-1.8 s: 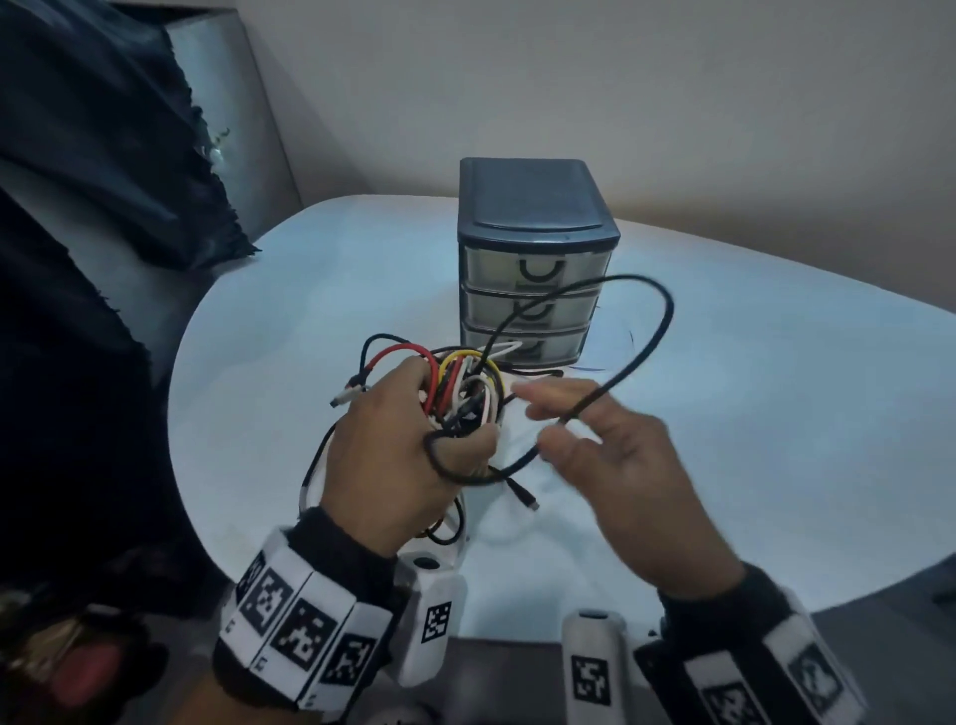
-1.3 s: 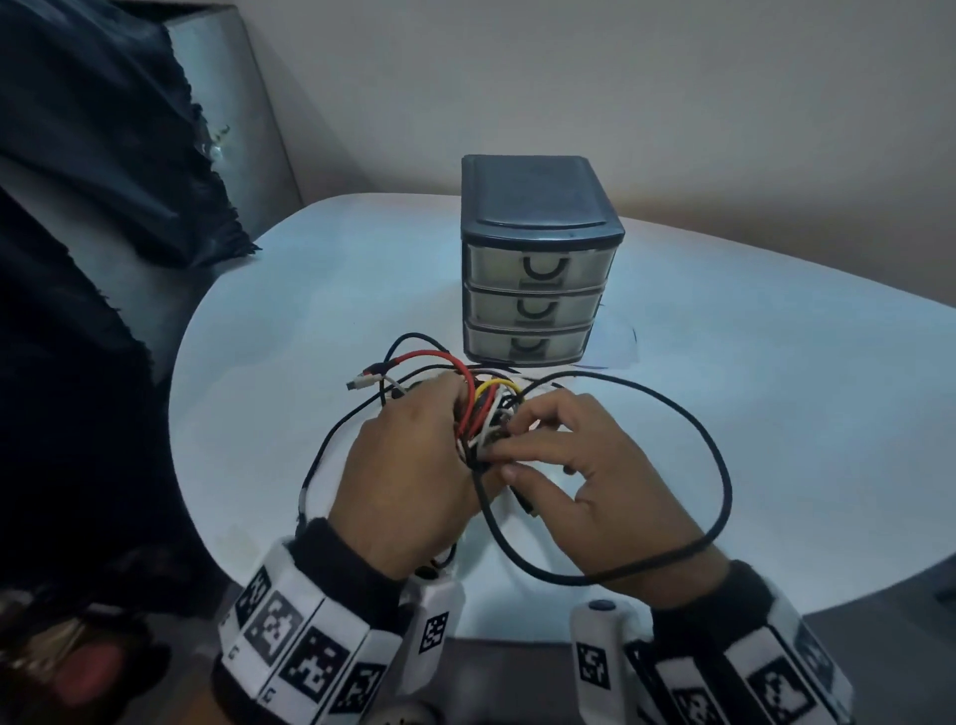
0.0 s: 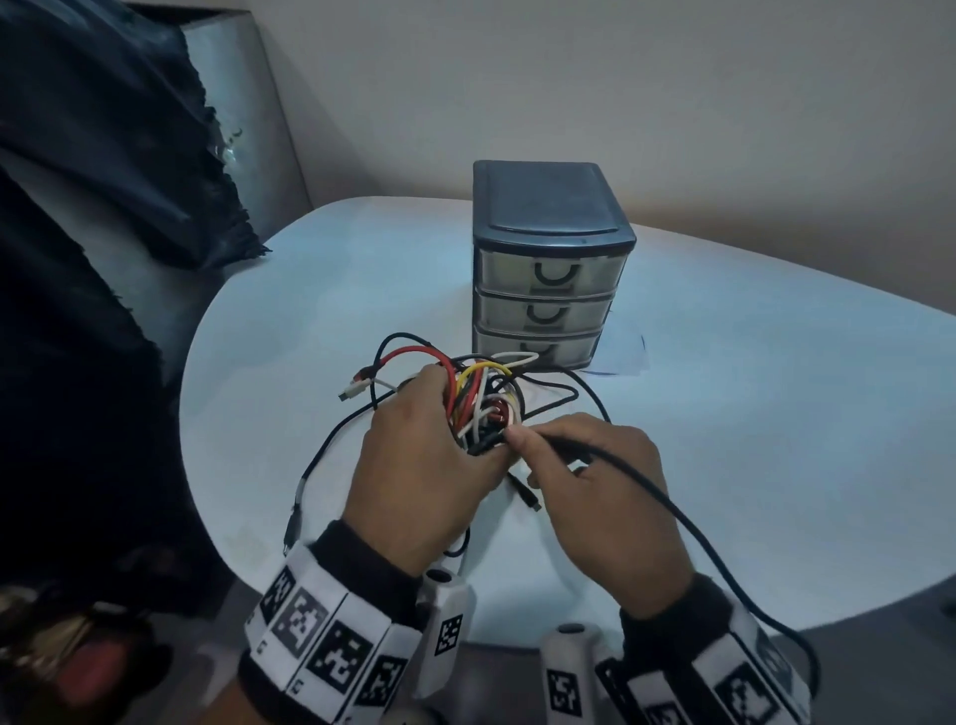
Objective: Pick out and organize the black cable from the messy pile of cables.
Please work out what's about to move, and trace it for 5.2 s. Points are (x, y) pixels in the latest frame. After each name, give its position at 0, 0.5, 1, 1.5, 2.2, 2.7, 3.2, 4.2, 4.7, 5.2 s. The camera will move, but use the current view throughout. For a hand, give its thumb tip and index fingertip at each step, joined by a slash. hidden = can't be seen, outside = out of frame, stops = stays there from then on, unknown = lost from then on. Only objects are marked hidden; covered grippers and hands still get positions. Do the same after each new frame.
tangled bundle of multicolored cables: (475, 401) (400, 361) (455, 379) (460, 388) (497, 414) (492, 411) (491, 407) (466, 396) (461, 402) (522, 426)
long black cable: (657, 493) (726, 359) (750, 429) (593, 415) (580, 481) (571, 484) (583, 411) (545, 470) (546, 472) (620, 344)
left hand: (527, 435)/(480, 408) (449, 386)/(403, 371) (482, 429)/(461, 372) (481, 433)/(467, 390) (506, 453)/(497, 419) (497, 449)/(492, 423) (510, 442)/(498, 411) (430, 390)/(453, 339) (416, 325)/(444, 338) (565, 460)/(554, 422)
right hand: (516, 429)/(509, 446) (678, 356)/(624, 392) (548, 410)/(558, 357) (567, 402)/(560, 401) (592, 399)/(583, 393) (587, 388)/(586, 401) (592, 397)/(584, 399) (548, 404)/(550, 397) (543, 408)/(546, 385) (580, 385)/(576, 412)

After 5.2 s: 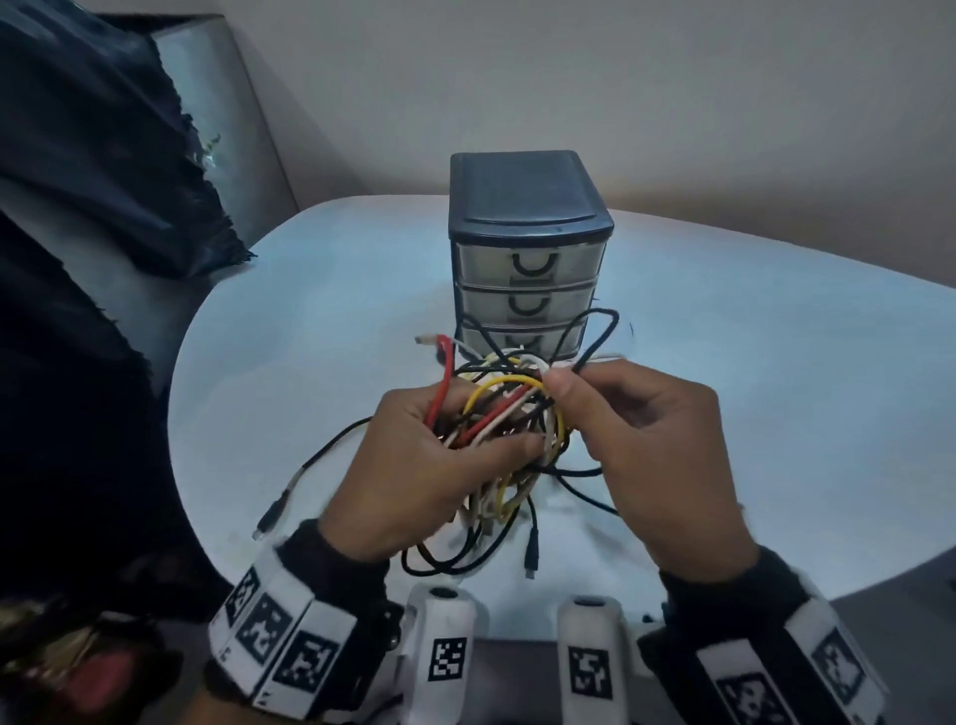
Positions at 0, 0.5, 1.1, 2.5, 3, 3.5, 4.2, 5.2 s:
tangled bundle of multicolored cables: (497, 419) (488, 402) (460, 370) (416, 368) (416, 372) (420, 370) (421, 380) (418, 385)
long black cable: (590, 332) (727, 462) (686, 460) (539, 396) (559, 405) (547, 386) (554, 413) (595, 397)
left hand: (541, 451)/(530, 413) (540, 433)/(528, 410) (538, 466)/(533, 429) (487, 400)/(484, 357) (504, 418)/(478, 364) (491, 415)/(486, 367) (382, 329)/(402, 336) (404, 341)/(410, 335)
right hand: (552, 375)/(549, 402) (522, 408)/(525, 405) (555, 403)/(555, 437) (571, 393)/(561, 380) (541, 397)/(538, 391) (560, 389)/(537, 389) (450, 492)/(445, 492) (486, 450)/(491, 450)

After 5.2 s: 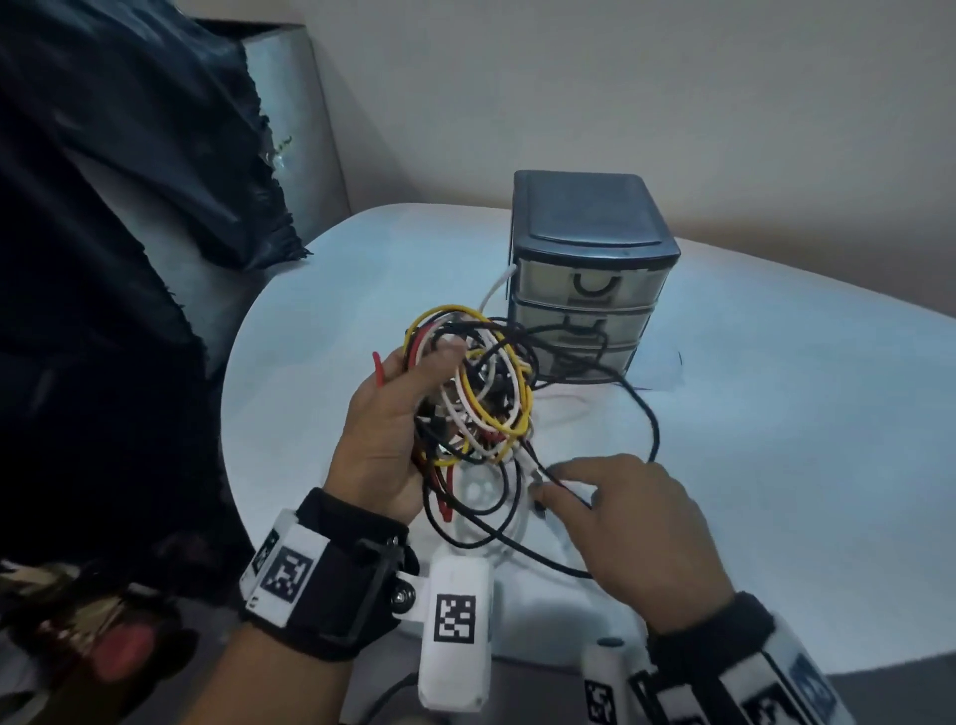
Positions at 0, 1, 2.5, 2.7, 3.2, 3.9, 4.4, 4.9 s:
tangled bundle of multicolored cables: (475, 396) (495, 407) (447, 373) (451, 377) (429, 370) (445, 369) (455, 361) (480, 364)
long black cable: (651, 426) (688, 431) (611, 413) (620, 448) (543, 567) (454, 475) (474, 493) (525, 575)
left hand: (469, 353)/(469, 346) (496, 400)/(486, 360) (422, 353)/(421, 311) (406, 350)/(414, 327) (395, 340)/(416, 318) (401, 333)/(445, 323) (468, 376)/(470, 309) (528, 385)/(551, 322)
right hand: (536, 468)/(537, 468) (599, 426)/(594, 453) (621, 436)/(635, 400) (480, 485)/(516, 536) (497, 479)/(477, 500) (458, 495)/(466, 535) (484, 481)/(508, 526) (509, 447)/(528, 512)

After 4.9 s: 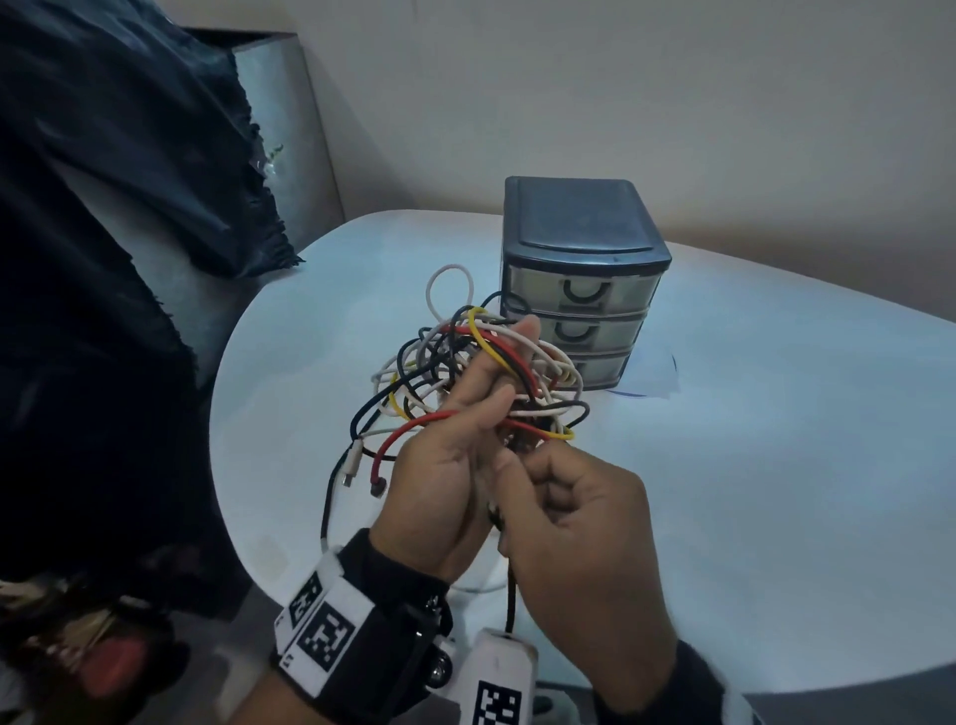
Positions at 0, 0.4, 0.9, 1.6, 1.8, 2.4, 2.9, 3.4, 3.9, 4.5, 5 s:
tangled bundle of multicolored cables: (466, 374) (473, 363) (448, 368) (489, 409) (525, 450) (492, 441) (458, 430) (422, 406) (451, 423) (428, 430) (426, 423)
long black cable: (511, 590) (513, 501) (455, 477) (471, 582) (601, 381) (714, 390) (734, 297) (730, 357) (780, 304) (811, 204) (686, 373)
left hand: (515, 395)/(538, 330) (523, 410)/(568, 360) (384, 347)/(372, 436) (421, 375)/(394, 442) (479, 392)/(423, 451) (489, 401)/(512, 394) (458, 392)/(488, 395) (401, 369)/(436, 361) (420, 379)/(458, 365) (416, 388)/(455, 384) (413, 385)/(446, 380)
right hand: (494, 458)/(515, 525) (518, 445)/(531, 498) (455, 492)/(492, 546) (639, 388)/(613, 413) (602, 412)/(589, 398) (645, 432)/(631, 430) (787, 236)/(771, 249) (691, 358)/(782, 355) (539, 419)/(534, 440) outside (509, 425)/(506, 386)

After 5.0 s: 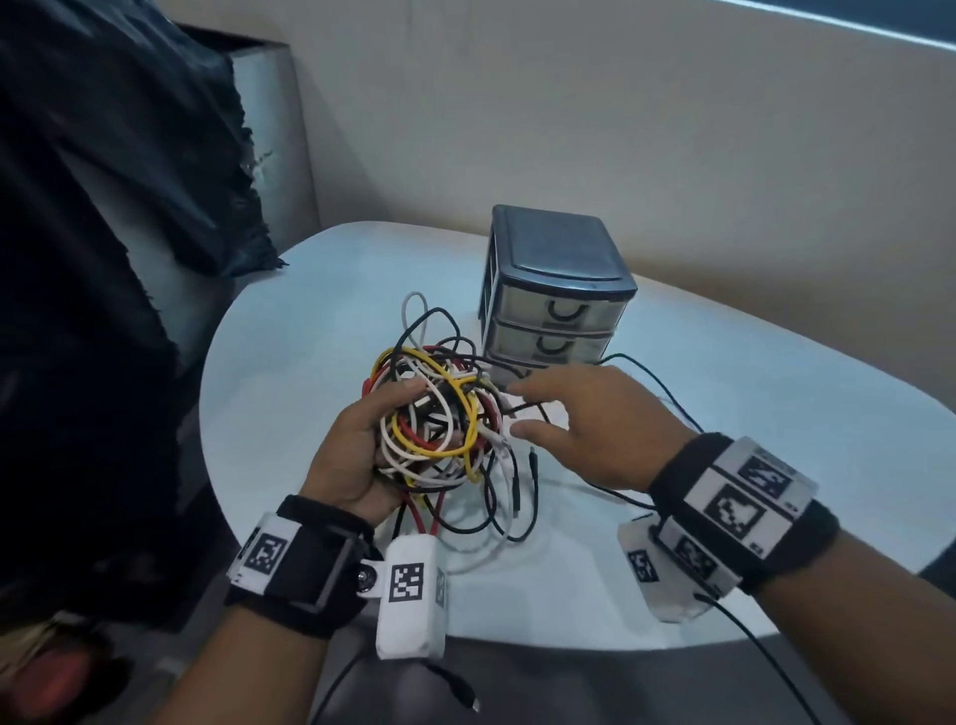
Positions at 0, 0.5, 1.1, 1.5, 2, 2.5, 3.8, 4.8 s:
tangled bundle of multicolored cables: (438, 419) (440, 418) (441, 414) (424, 416) (453, 410) (450, 411) (493, 361) (483, 394)
long black cable: (657, 381) (681, 315) (639, 337) (570, 310) (627, 277) (518, 341) (683, 592) (626, 534)
left hand: (428, 385)/(455, 382) (434, 388)/(459, 379) (436, 386)/(453, 373) (434, 383)/(443, 378) (453, 380)/(454, 379) (459, 389)/(452, 376) (493, 413)/(482, 373) (473, 394)/(454, 377)
right hand: (509, 422)/(503, 389) (715, 305)/(721, 323) (657, 310)/(669, 295) (575, 298)/(591, 331) (645, 258)/(645, 283) (526, 329)/(528, 352) (518, 275)/(523, 299) (510, 340)/(519, 323)

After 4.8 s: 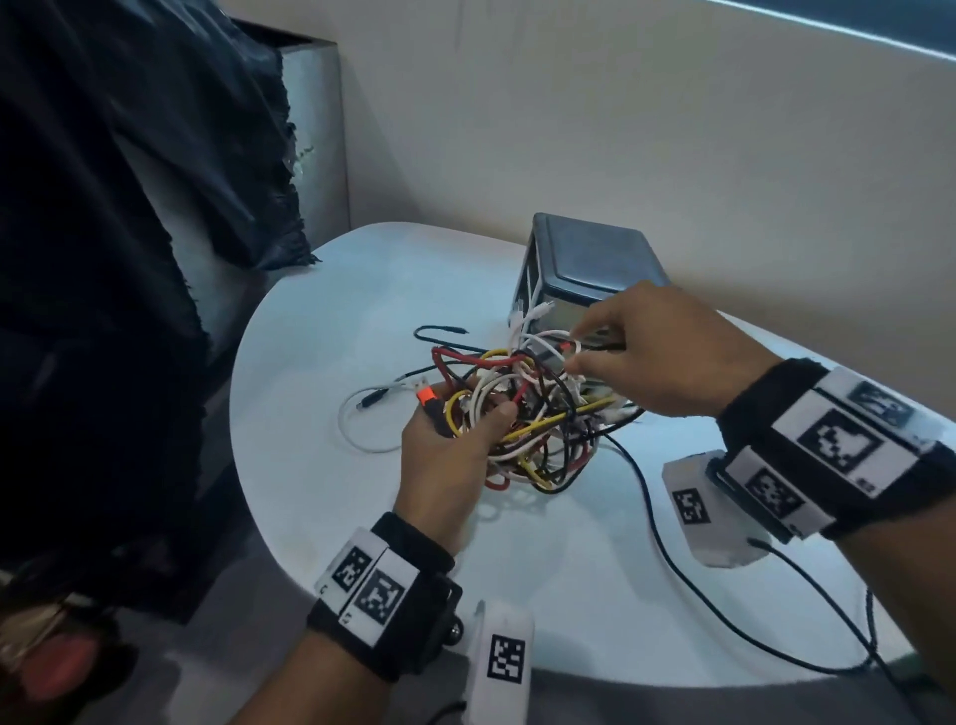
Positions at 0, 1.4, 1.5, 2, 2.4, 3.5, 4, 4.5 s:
tangled bundle of multicolored cables: (523, 407) (443, 384) (446, 384) (466, 384) (465, 392) (470, 367) (439, 360) (409, 353)
long black cable: (672, 565) (742, 253) (751, 259) (657, 457) (718, 496) (779, 382) (738, 405) (704, 424)
left hand: (513, 406)/(493, 387) (421, 376)/(407, 361) (425, 376)/(412, 361) (445, 379)/(439, 356) (439, 381)/(430, 365) (437, 390)/(453, 387) unknown
right hand: (557, 354)/(565, 335) (868, 255)/(862, 276) (801, 294)/(810, 289) (578, 331)/(596, 356) (798, 184)/(784, 204) (490, 431)/(492, 430) unknown

